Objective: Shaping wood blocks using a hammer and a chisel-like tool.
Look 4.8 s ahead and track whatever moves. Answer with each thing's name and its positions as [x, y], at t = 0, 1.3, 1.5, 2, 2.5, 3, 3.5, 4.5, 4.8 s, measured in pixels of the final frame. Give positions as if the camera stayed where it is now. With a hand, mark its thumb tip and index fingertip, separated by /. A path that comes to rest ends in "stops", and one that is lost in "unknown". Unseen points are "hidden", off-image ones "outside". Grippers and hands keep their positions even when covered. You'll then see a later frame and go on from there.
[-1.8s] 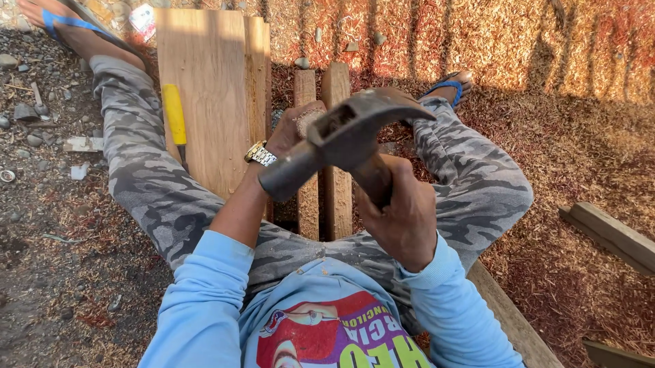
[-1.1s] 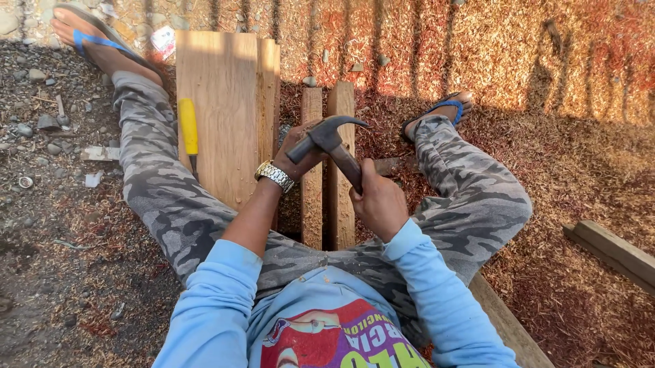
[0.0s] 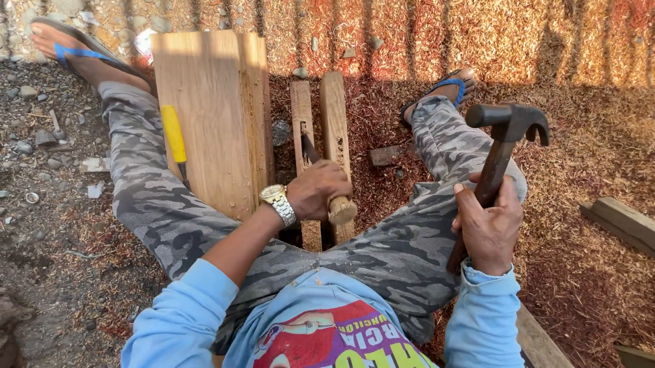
claw hammer with dark wooden handle: [496, 164] [483, 162] [478, 163] [475, 164] [474, 164] [469, 162] [468, 162] [465, 162] [441, 167]
chisel with round wooden handle: [330, 189] [318, 127] [319, 121] [318, 117] [318, 124] [323, 120] [325, 120] [325, 135] [325, 134]
left hand: [351, 202]/[345, 187] [345, 146]/[334, 127] [344, 139]/[334, 123] [344, 136]/[337, 122] [343, 141]/[335, 125] [348, 138]/[339, 116] [348, 138]/[339, 117] [346, 149]/[340, 127] [346, 149]/[339, 126]
right hand: [461, 185]/[473, 179] [451, 186]/[464, 181] [447, 187]/[460, 182] [445, 187]/[458, 183] [444, 188]/[458, 183] [440, 188]/[454, 181] [441, 186]/[455, 180] [438, 186]/[452, 181] [420, 192]/[436, 186]

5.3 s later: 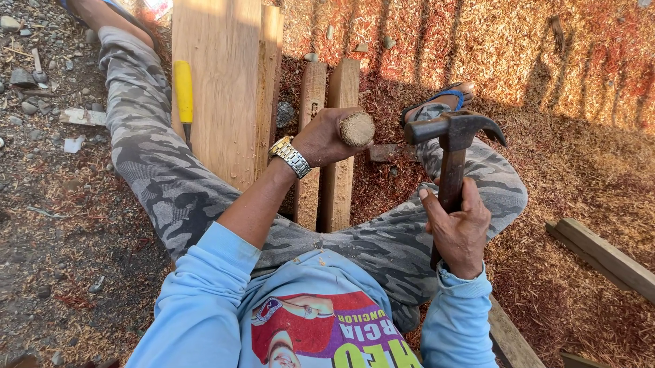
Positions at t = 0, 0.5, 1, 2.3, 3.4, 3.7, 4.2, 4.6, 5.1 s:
claw hammer with dark wooden handle: [452, 169] [376, 157] [358, 159] [378, 191] [421, 174] [417, 175] [378, 156] [353, 158] [367, 137]
chisel with round wooden handle: [355, 130] hidden hidden [326, 142] [355, 110] [357, 121] [350, 115] [342, 119] [334, 125]
left hand: [368, 149]/[367, 127] [364, 151]/[367, 129] [356, 152]/[360, 126] [349, 149]/[345, 137] [378, 133]/[364, 121] [380, 142]/[366, 129] [362, 149]/[368, 129] [347, 147]/[359, 123] [336, 152]/[334, 141]
right hand: [424, 191]/[439, 186] [377, 185]/[389, 176] [369, 192]/[384, 178] [368, 195]/[386, 179] [399, 197]/[415, 192] [396, 199]/[413, 196] [381, 188]/[394, 176] [370, 193]/[383, 181] [371, 175]/[386, 162]

